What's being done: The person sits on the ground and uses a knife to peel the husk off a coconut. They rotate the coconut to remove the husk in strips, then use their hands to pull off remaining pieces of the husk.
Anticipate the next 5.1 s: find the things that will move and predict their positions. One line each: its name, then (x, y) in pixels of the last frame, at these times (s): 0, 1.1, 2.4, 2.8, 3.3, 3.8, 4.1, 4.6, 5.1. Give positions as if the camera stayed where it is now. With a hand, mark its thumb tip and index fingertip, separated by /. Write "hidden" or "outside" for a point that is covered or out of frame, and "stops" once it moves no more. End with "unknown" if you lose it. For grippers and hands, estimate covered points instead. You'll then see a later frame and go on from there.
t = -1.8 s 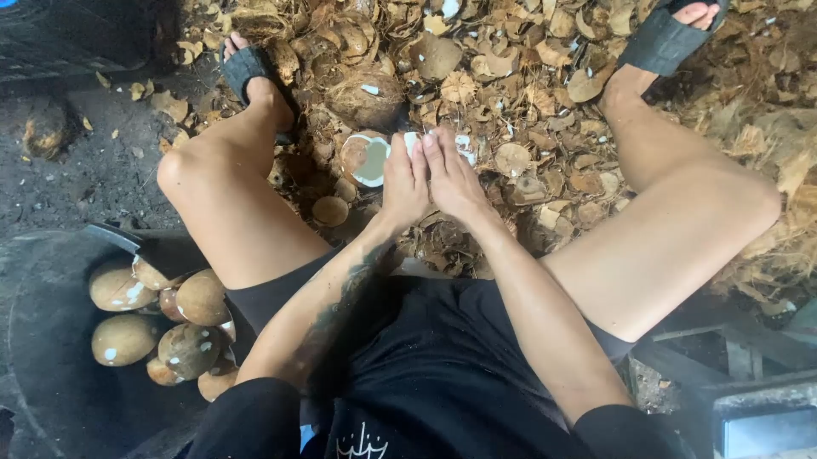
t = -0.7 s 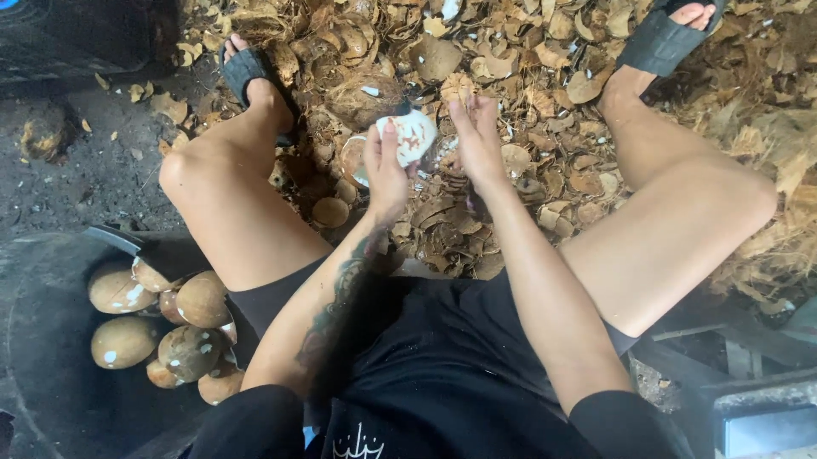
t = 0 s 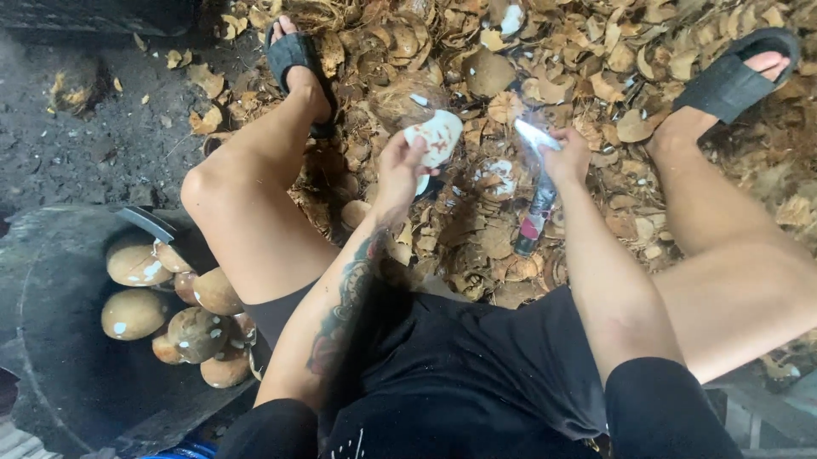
broken-open coconut with white flesh: (423, 184) (411, 170) (113, 349) (136, 322) (141, 318) stops
small white sliver of coconut flesh: (536, 135) (427, 166) hidden hidden hidden hidden hidden hidden hidden
smooth shelled coconut with white spots: hidden hidden (215, 380) (215, 380) (215, 384) (215, 389) (215, 392) (180, 399) (17, 294)
left hand: (419, 135)/(428, 129) (409, 177)/(395, 153) (125, 337)/(120, 334) (140, 332)/(133, 325) (223, 340)/(207, 350) (271, 357)/(221, 357) (223, 369)/(207, 375) (172, 371)/(195, 366) outside/(78, 244)
right hand: (537, 149)/(547, 136) (427, 166)/(434, 154) (145, 313)/(121, 290) (186, 302)/(173, 287) (192, 278)/(185, 281) (193, 278)/(186, 280) (197, 282)/(192, 273) (201, 302)/(198, 283) (27, 275)/(13, 211)

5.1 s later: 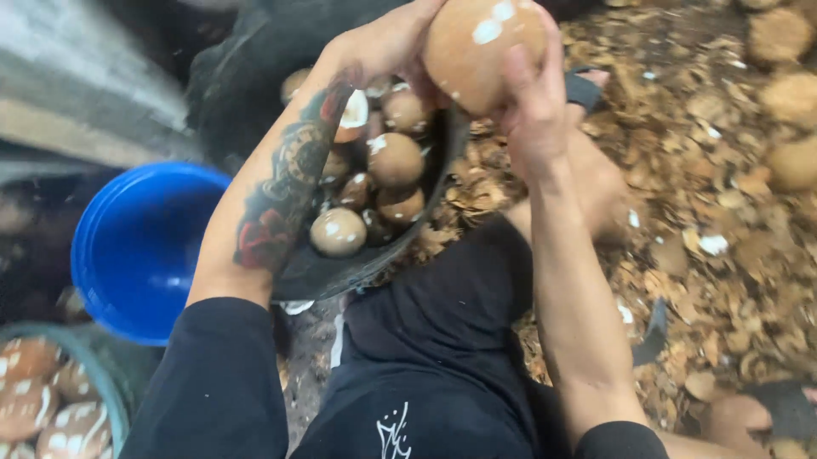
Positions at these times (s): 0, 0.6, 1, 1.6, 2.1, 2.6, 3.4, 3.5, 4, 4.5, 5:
curved knife with a pink-wrapped handle: (652, 335) (652, 335) (652, 335) (652, 335) (652, 335) (643, 352) (582, 320) (606, 329) (610, 335) stops
smooth shelled coconut with white spots: (485, 51) (708, 246) (656, 280) (675, 251) (667, 226) stops
brown fibrous coconut: (545, 188) (545, 188) (545, 188) (550, 203) (610, 153) (559, 201) (533, 228) (535, 233) (538, 234) (534, 244) (539, 221)
left hand: outside/(468, 50) (712, 182)/(715, 208) (649, 190)/(666, 198) (613, 217)/(640, 183) (701, 111)/(717, 163) (655, 178)/(663, 201) (599, 216)/(604, 227) (595, 216)/(596, 230) (594, 218)/(597, 229) (597, 234)/(597, 235) (585, 203)/(591, 212)
right hand: (513, 53)/(534, 9) (773, 253)/(736, 225) (630, 264)/(654, 262) (628, 241)/(664, 244) (643, 287)/(665, 273) (609, 349)/(621, 350) (548, 337)/(550, 338) (571, 341)/(579, 341) (577, 348)/(581, 350) (568, 354)/(565, 357) (569, 354)/(562, 362)

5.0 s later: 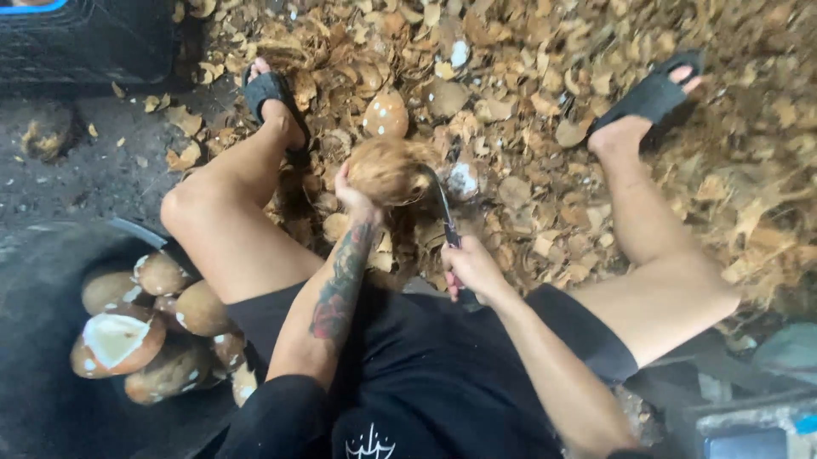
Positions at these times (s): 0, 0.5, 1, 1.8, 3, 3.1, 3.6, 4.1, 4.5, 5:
curved knife with a pink-wrapped handle: (448, 222) (458, 216) (474, 194) hidden (484, 175) stops
brown fibrous coconut: (387, 172) (394, 182) (398, 196) (414, 203) (426, 179) (431, 174) (427, 176) (433, 201) (479, 195) (479, 150)
strip of coconut husk fibre: hidden hidden hidden hidden hidden hidden hidden (468, 160) (547, 173) hidden
left hand: (342, 162)/(361, 156) (358, 165)/(374, 159) (370, 162)/(386, 162) (407, 170)/(431, 180) (406, 152)/(433, 156) (414, 138)/(434, 153) (399, 156)/(421, 159) (455, 207)/(459, 156) (456, 197)/(496, 160) (476, 153)/(504, 142)
right hand: (442, 265)/(444, 275) (448, 254)/(448, 260) (477, 235)/(489, 220) (487, 138)/(451, 194) (623, 91)/(583, 84) (470, 168)/(476, 125) (473, 138)/(476, 143) (446, 186)/(460, 187) (566, 129)/(566, 139) outside

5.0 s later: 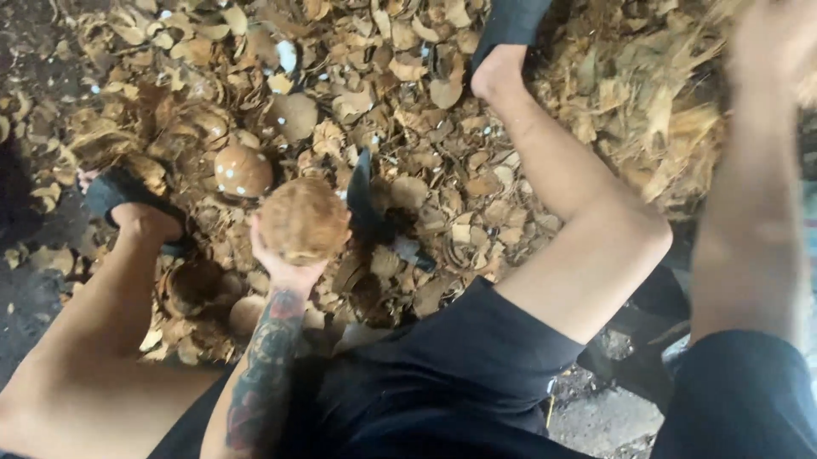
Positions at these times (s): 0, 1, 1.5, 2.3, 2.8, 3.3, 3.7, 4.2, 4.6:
curved knife with a pink-wrapped handle: (365, 207) (365, 207) (365, 207) (365, 207) (365, 207) (365, 207) (366, 219) (293, 303) (304, 334)
brown fibrous coconut: (304, 221) (289, 257) (318, 258) (318, 249) (317, 249) (303, 277) (253, 272) (264, 267) (273, 261)
left hand: (302, 224)/(341, 177) (267, 240)/(279, 231) (300, 250)/(301, 232) (280, 237)/(322, 220) (294, 230)/(294, 222) (298, 263)/(282, 232) (195, 270)/(236, 235) (206, 264)/(254, 237) (218, 257)/(257, 234)
right hand: (733, 4)/outside (294, 274)/(289, 253) (346, 229)/(337, 221) (516, 29)/(477, 17) (323, 273)/(317, 235) (387, 180)/(392, 176) (379, 252)/(402, 221) (338, 307)/(342, 299) (354, 350)/(359, 350)

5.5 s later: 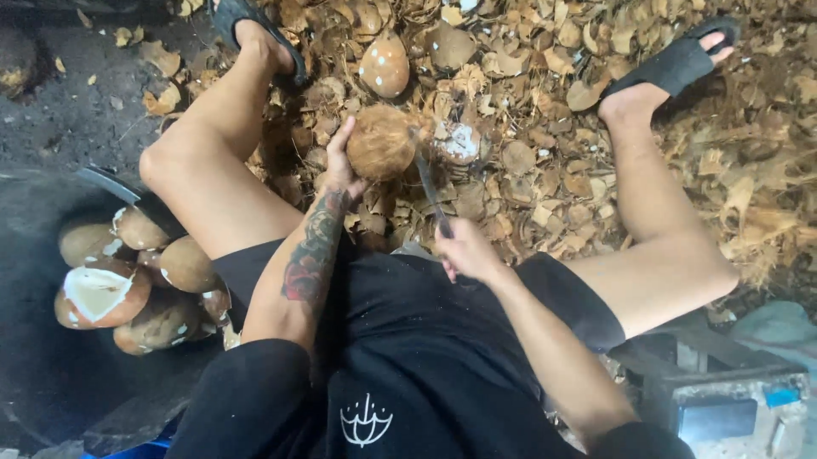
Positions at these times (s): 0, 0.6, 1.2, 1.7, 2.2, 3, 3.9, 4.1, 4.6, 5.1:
curved knife with a pink-wrapped handle: (433, 198) (440, 208) (452, 203) (465, 205) (447, 223) (525, 168) (601, 344) (452, 218) (439, 211) (424, 186)
brown fibrous coconut: (380, 143) (391, 157) (403, 156) (391, 152) (385, 153) (386, 154) (387, 149) (390, 150) (385, 153) (382, 143)
left hand: (364, 117)/(382, 118) (378, 131)/(384, 119) (391, 137)/(395, 119) (357, 117)/(383, 116) (358, 115)/(386, 121) (362, 122)/(390, 130) (364, 116)/(386, 122) (362, 113)/(387, 117) (364, 117)/(385, 123) (354, 111)/(385, 122)
right hand: (435, 247)/(440, 257) (441, 253)/(443, 261) (440, 259)/(444, 272) (460, 247)/(461, 254) (444, 254)/(447, 264) (469, 244)/(469, 251) (455, 248)/(456, 260) (444, 244)/(443, 251) (441, 245)/(441, 246) (441, 240)/(443, 241)

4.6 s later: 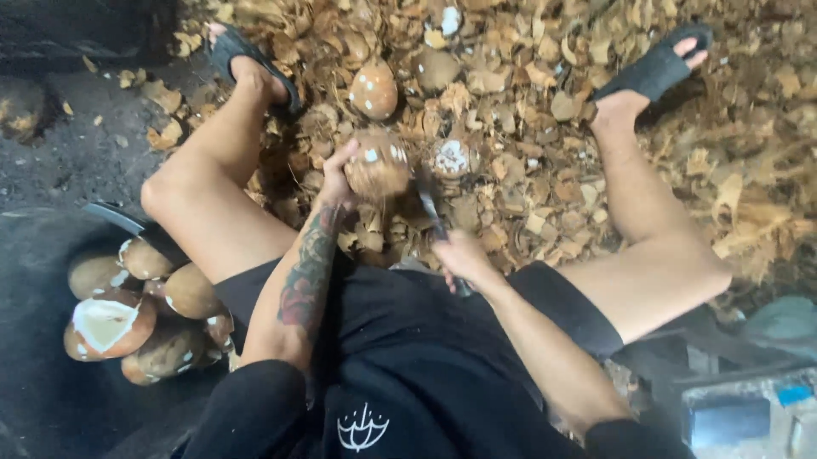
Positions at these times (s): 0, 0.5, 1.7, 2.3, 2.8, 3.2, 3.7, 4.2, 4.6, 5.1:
curved knife with a pink-wrapped handle: (434, 219) (417, 196) (492, 194) (539, 217) (496, 169) (467, 203) (446, 207) (453, 221) (415, 201) (584, 302)
left hand: (355, 133)/(376, 137) (344, 128)/(376, 136) (344, 123)/(367, 128) (349, 116)/(369, 122) (349, 125)/(370, 133) (346, 131)/(373, 138) (360, 139)/(378, 142) (358, 140)/(377, 142) (355, 140)/(375, 139) (361, 134)/(381, 143)
right hand: (438, 252)/(438, 253) (437, 247)/(439, 248) (437, 282)/(446, 289) (436, 253)/(440, 259) (449, 224)/(457, 250) (465, 244)/(467, 250) (454, 251)/(455, 259) (448, 256)/(453, 270) (435, 257)/(443, 262) (467, 247)/(468, 269)

